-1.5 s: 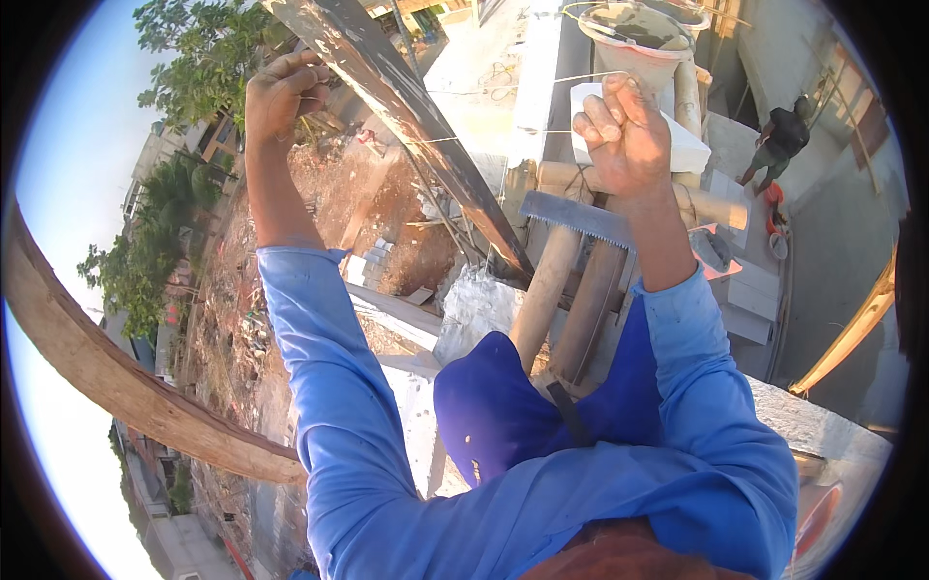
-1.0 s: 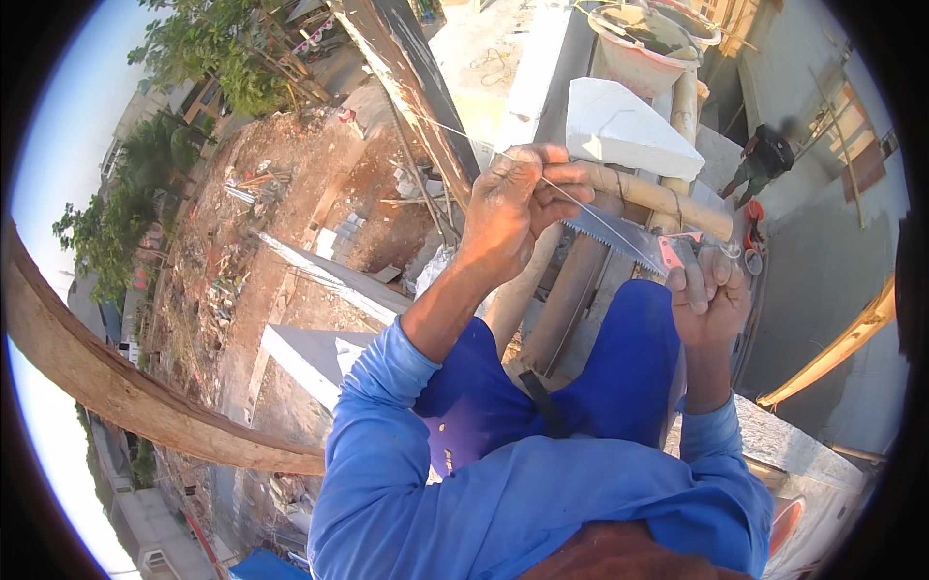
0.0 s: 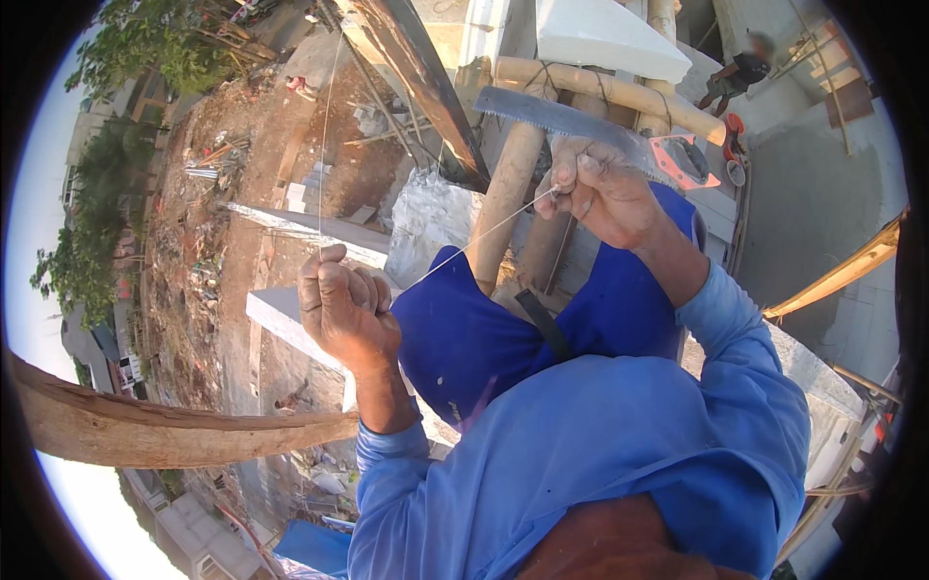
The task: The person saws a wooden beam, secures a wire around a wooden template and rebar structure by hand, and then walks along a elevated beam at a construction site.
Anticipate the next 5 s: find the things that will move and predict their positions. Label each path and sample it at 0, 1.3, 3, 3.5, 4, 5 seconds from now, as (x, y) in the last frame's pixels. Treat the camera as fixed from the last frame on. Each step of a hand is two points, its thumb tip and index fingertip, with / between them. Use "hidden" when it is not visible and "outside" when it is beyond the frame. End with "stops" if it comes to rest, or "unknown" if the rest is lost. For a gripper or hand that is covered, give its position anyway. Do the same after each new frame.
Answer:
thin white string line: (457, 252) outside (585, 25) (590, 67) (593, 107) (578, 60)
left hand: (320, 261)/(339, 252) (216, 275)/(225, 270) (568, 55)/(572, 58) (544, 133)/(535, 140) (583, 144)/(570, 125) (685, 153)/(682, 157)
right hand: (592, 156)/(572, 179) outside outside/(607, 1) unknown

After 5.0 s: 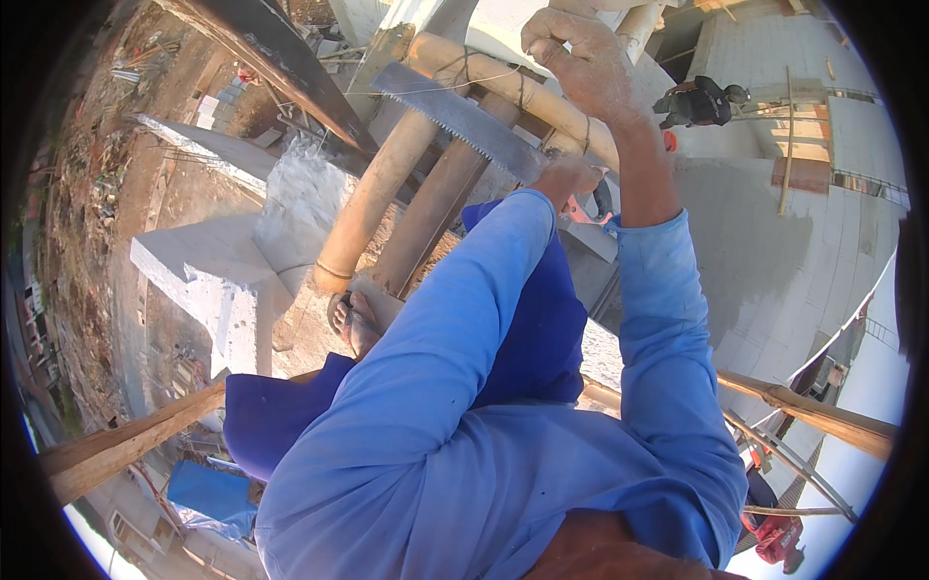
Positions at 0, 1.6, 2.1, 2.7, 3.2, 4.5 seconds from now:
hand saw with orange and black handle: (493, 141) (496, 167) (525, 256) (439, 276) (471, 242) (437, 240)
thin white string line: (486, 78) (494, 81) (440, 17) (465, 50) (482, 34) (498, 61)
left hand: (590, 183)/(586, 183) (580, 220)/(580, 215) (561, 284)/(572, 265) (458, 327)/(454, 321) (476, 291)/(468, 291) (445, 292)/(443, 281)
right hand: (531, 43)/(535, 47) (530, 17)/(528, 16) outside outside outside (526, 34)/(530, 40)

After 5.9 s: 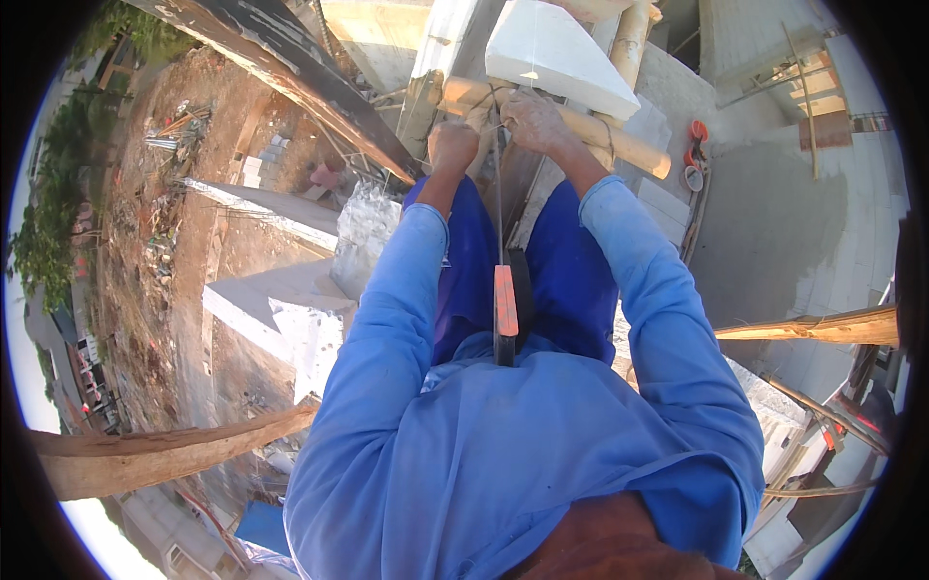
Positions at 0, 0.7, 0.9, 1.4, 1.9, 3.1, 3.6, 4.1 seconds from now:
thin white string line: (491, 125) (494, 144) (493, 130) (496, 149) (489, 129) (493, 116) (492, 82) (481, 237)
left hand: (469, 130)/(466, 131) (476, 142)/(478, 145) (477, 132)/(475, 132) (477, 148)/(476, 153) (475, 138)/(467, 138) (477, 108)/(476, 110) (470, 94)/(470, 90) (487, 237)/(481, 227)
right hand: (511, 121)/(508, 121) (512, 141)/(506, 139) (509, 135)/(504, 133) (512, 146)/(510, 146) (500, 131)/(496, 132) (508, 123)/(506, 126) (498, 79)/(502, 81) (481, 59)/(486, 61)

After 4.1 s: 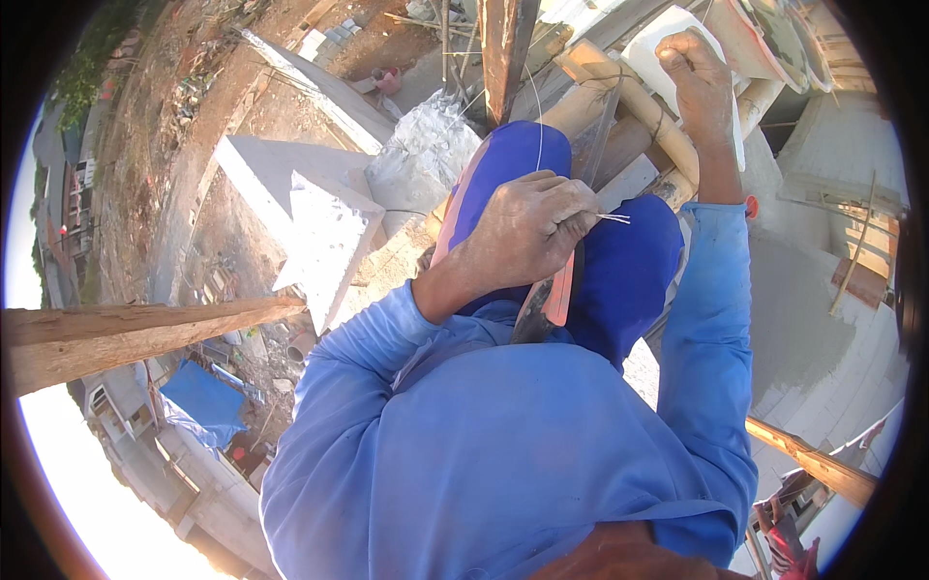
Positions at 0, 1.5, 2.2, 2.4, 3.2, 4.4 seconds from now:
thin white string line: (581, 215) (461, 75) (439, 82) (455, 86) (453, 83) (387, 41)
left hand: (594, 220)/(594, 208) (453, 62)/(457, 69) (429, 81)/(434, 76) (444, 101)/(451, 100) (440, 86)/(444, 85) (313, 37)/(320, 36)

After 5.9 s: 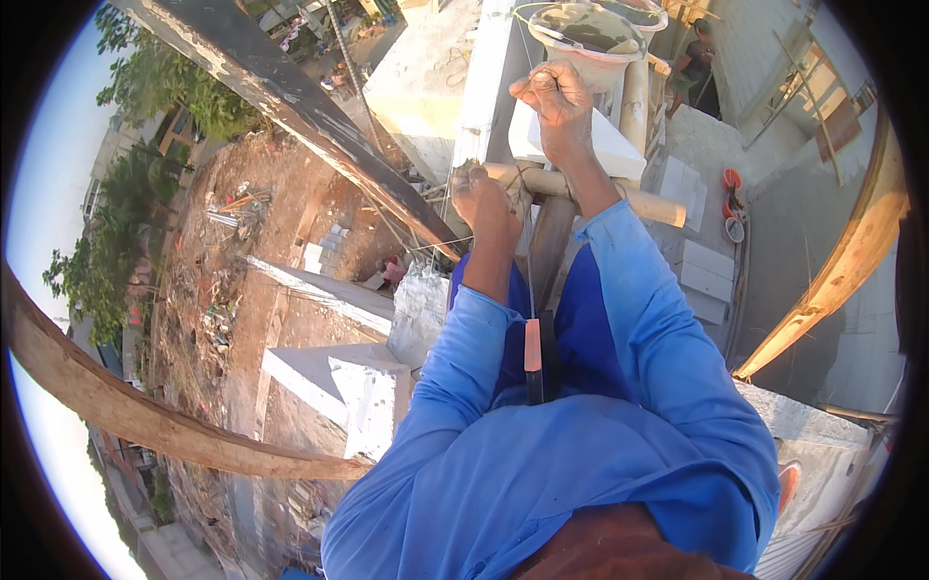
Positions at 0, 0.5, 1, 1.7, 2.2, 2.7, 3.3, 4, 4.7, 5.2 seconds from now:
thin white string line: (515, 167) (537, 161) (566, 162) (508, 131) (504, 143) (514, 116) (473, 130) (460, 123) (460, 102) (463, 96)
left hand: (479, 171)/(482, 175) (471, 263)/(471, 262) (398, 446)/(400, 438) (434, 95)/(472, 107) (447, 71)/(472, 94) (510, 118)/(502, 125) (468, 125)/(469, 130) (446, 125)/(443, 138) (449, 107)/(453, 111) (460, 103)/(457, 98)
right hand: (536, 74)/(528, 78) (576, 61)/(581, 68) (594, 74)/(596, 82) (530, 126)/(532, 125) (523, 139)/(524, 139) (514, 122)/(512, 118) (471, 133)/(451, 101) (473, 111)/(470, 108) (463, 95)/(464, 96) (465, 92)/(468, 97)

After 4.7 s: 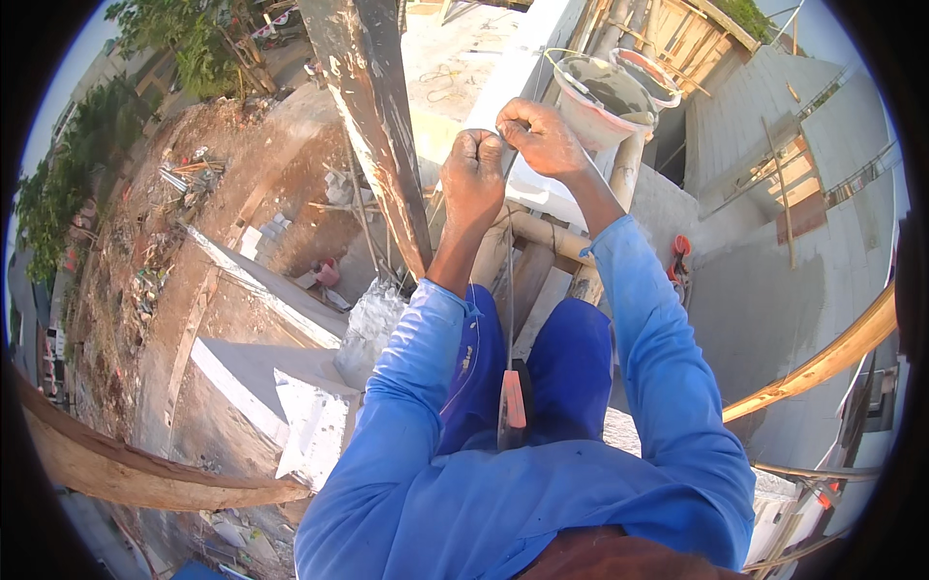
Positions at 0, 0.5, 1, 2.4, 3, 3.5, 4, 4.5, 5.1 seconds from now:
thin white string line: (498, 135) (501, 129) (505, 133) (509, 137) (516, 130) (509, 137) (522, 136) (515, 129) (508, 132)
left hand: (490, 137)/(488, 141) (496, 135)/(492, 129) (497, 143)/(492, 124) (516, 144)/(512, 115) (511, 137)/(508, 128) (509, 142)/(494, 127) (513, 146)/(518, 144) (507, 143)/(507, 133) (491, 131)/(493, 130)
right hand: (502, 128)/(501, 129) (508, 127)/(506, 131) (511, 127)/(514, 136) (514, 134)/(516, 142) (522, 129)/(509, 111) (519, 127)/(511, 132) (525, 118)/(517, 131) (521, 119)/(511, 131) (518, 122)/(509, 133)

